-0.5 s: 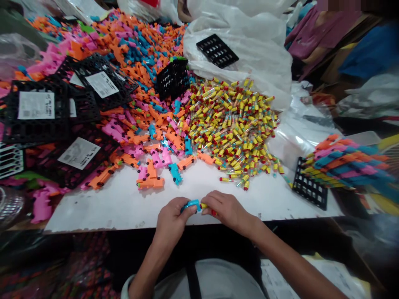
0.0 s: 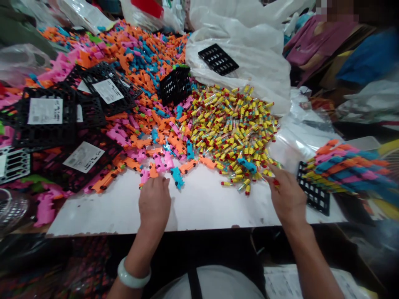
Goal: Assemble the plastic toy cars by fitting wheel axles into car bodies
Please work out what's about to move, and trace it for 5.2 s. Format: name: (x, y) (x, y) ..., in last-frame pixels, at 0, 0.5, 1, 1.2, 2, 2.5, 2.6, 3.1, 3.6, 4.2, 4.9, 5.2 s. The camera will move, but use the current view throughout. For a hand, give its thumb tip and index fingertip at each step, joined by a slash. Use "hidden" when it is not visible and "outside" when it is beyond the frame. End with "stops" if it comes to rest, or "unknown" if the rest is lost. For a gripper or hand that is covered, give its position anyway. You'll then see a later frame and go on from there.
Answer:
blue toy car: (177, 177) (178, 176) (192, 196) (193, 199) (195, 204) (232, 175) (245, 173) stops
orange toy car: (188, 166) (188, 166) (188, 166) (188, 166) (188, 166) (200, 174) (202, 175) (198, 188) (197, 196) (198, 201) stops
bunch of yellow inserts with red caps: (273, 180) (215, 189) (208, 196) (211, 196) (208, 210) (252, 186) (269, 179) (218, 190) (212, 195) (210, 210) (209, 212) (210, 207)
left hand: (168, 178)/(165, 180) (179, 181)/(175, 176) (199, 196)/(196, 193) (198, 201)/(198, 198) (199, 204)/(197, 210) (193, 179)/(203, 167) (189, 176)/(205, 168) (194, 191)/(198, 185) (195, 199)/(198, 197) (196, 201)/(196, 203) (196, 203)/(196, 208) (196, 203)/(196, 208)
right hand: (267, 175)/(268, 164) (212, 190)/(210, 186) (203, 196)/(199, 189) (207, 198)/(201, 192) (204, 209)/(202, 202) (246, 186)/(245, 175) (261, 176)/(263, 162) (212, 192)/(208, 187) (208, 197)/(203, 193) (204, 210)/(202, 201) (201, 214)/(207, 211) (201, 216)/(204, 205)

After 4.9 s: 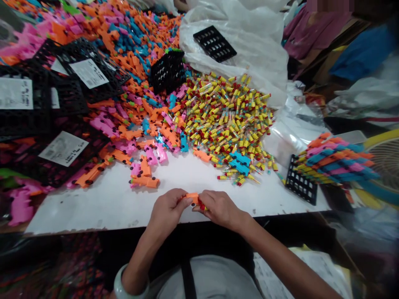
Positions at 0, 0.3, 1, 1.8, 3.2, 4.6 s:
orange toy car: (193, 199) (193, 199) (194, 202) (244, 149) stops
orange toy car: (145, 181) (145, 181) (145, 181) (170, 186) (189, 205) (254, 173)
pink toy car: (135, 169) (135, 169) (135, 169) (135, 169) (135, 169) (156, 172)
bunch of yellow inserts with red caps: (203, 206) (204, 201) (200, 206) (193, 190) (196, 206) hidden
left hand: (189, 198)/(189, 203) (190, 198)/(189, 203) (189, 199)/(187, 208) (167, 192)/(170, 184) (185, 202)/(186, 210) (155, 190)/(148, 178)
right hand: (194, 209)/(200, 205) (195, 210)/(197, 199) (195, 207)/(199, 206) (187, 196)/(185, 190) (193, 212)/(191, 210) (210, 153)/(202, 141)

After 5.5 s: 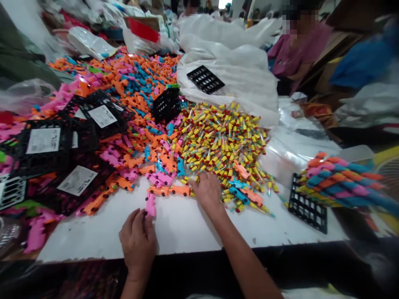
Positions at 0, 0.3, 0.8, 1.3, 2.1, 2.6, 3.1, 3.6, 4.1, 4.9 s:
pink toy car: (151, 206) (146, 210) (144, 212) (142, 213) (143, 215) (144, 209) (156, 233) (155, 245) (160, 242) (167, 251)
bunch of yellow inserts with red caps: hidden hidden hidden hidden (191, 181) (155, 210) (179, 224) (180, 231) (177, 251) (184, 248)
left hand: (150, 218)/(145, 210) (148, 220)/(143, 212) (147, 220)/(143, 212) (146, 222)/(141, 215) (135, 217)/(138, 207) (134, 217)/(140, 207) (158, 232)/(158, 224) (158, 246)/(161, 236) (159, 243)/(164, 236) (166, 245)/(170, 242)
right hand: (192, 179)/(200, 179) (214, 173)/(211, 170) (205, 193)/(202, 193) (197, 180)/(203, 178) (188, 181)/(188, 178) (146, 218)/(154, 203) (171, 232)/(172, 221) (173, 239)/(171, 233) (172, 254)/(170, 253) (177, 249)/(178, 245)

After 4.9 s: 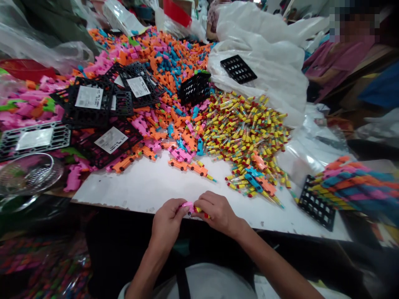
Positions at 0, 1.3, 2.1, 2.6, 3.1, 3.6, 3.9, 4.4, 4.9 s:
pink toy car: (188, 208) hidden (246, 169) stops
orange toy car: (178, 164) (185, 178) (188, 197) (188, 197) (193, 204) (247, 155) (256, 149) stops
pink toy car: (176, 154) (176, 154) (176, 154) (176, 154) (176, 154) (181, 168) (183, 175) (189, 193) (191, 195)
bunch of yellow inserts with red caps: (201, 211) (239, 175) (205, 197) (204, 198) (202, 210) (222, 191) (232, 180) (207, 191) (200, 195)
left hand: (187, 205)/(188, 204) (185, 180)/(184, 176) (187, 198)/(189, 196) (186, 197)/(190, 196) (187, 200)/(189, 203) (180, 165)/(179, 154) (180, 178)/(178, 175) (189, 195)/(190, 193) (189, 196)/(190, 196)
right hand: (195, 210)/(195, 208) (235, 174)/(236, 168) (201, 199)/(195, 194) (200, 199)/(196, 197) (196, 209)/(197, 206) (256, 174)/(254, 161) (227, 180)/(227, 171) (203, 195)/(201, 187) (200, 198)/(195, 195)

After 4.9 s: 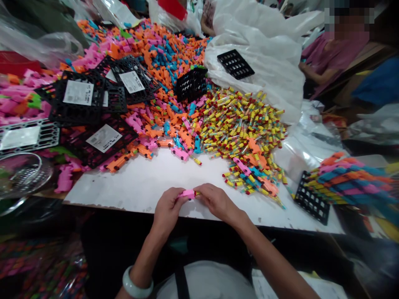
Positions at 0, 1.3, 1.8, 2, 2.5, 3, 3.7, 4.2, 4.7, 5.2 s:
pink toy car: (188, 194) (221, 172) (243, 162) stops
pink toy car: (181, 154) (181, 154) (181, 169) (179, 176) (184, 188) (185, 190) (195, 197) (255, 138) stops
blue toy car: (198, 145) (198, 145) (198, 145) (198, 145) (198, 145) (198, 145) (198, 145) (198, 151) (186, 168) (190, 166)
blue toy car: hidden hidden hidden hidden (177, 142) (177, 142) (177, 142) (175, 142) (163, 161) (161, 165)
left hand: (186, 195)/(187, 195) (189, 174)/(189, 162) (180, 172)/(179, 167) (176, 178)/(176, 171) (183, 190)/(185, 188) (184, 193)/(186, 190) (194, 193)/(195, 197) (197, 156)/(197, 143) (180, 181)/(182, 173) (188, 172)/(186, 171)
right hand: (198, 197)/(192, 193) (231, 183)/(229, 180) (200, 167)/(191, 163) (198, 174)/(193, 174) (197, 190)/(192, 187) (196, 191)/(191, 190) (199, 203)/(201, 202) (246, 163)/(236, 150) (210, 171)/(197, 165) (207, 164)/(207, 163)

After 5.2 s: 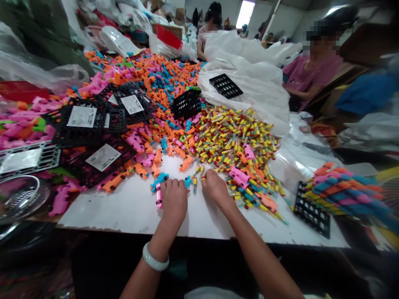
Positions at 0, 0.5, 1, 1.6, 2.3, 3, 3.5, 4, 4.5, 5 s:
blue toy car: (188, 182) (183, 184) (171, 203) (180, 215) (182, 215) (183, 217) (189, 224) (250, 169) (241, 168) (241, 168)
pink toy car: (158, 196) (158, 196) (158, 196) (158, 196) (158, 196) (158, 196) (158, 196) (157, 195) (158, 202) (162, 209)
bunch of yellow inserts with red caps: (203, 176) (191, 181) (198, 188) (199, 209) (201, 209) (201, 213) (201, 229) (264, 175) (233, 183) (196, 194)
left hand: (186, 188)/(184, 187) (185, 190)/(182, 181) (176, 198)/(174, 198) (183, 218)/(178, 213) (183, 216)/(183, 212) (184, 216)/(185, 215) (188, 220)/(188, 222) (161, 194)/(151, 190) (163, 201)/(154, 194) (168, 208)/(162, 202)
right hand: (205, 179)/(205, 178) (188, 187)/(190, 181) (193, 191)/(192, 185) (188, 217)/(190, 214) (195, 213)/(193, 212) (195, 217)/(193, 218) (199, 228)/(195, 229) (258, 174)/(260, 166) (227, 183)/(225, 176) (201, 199)/(201, 187)

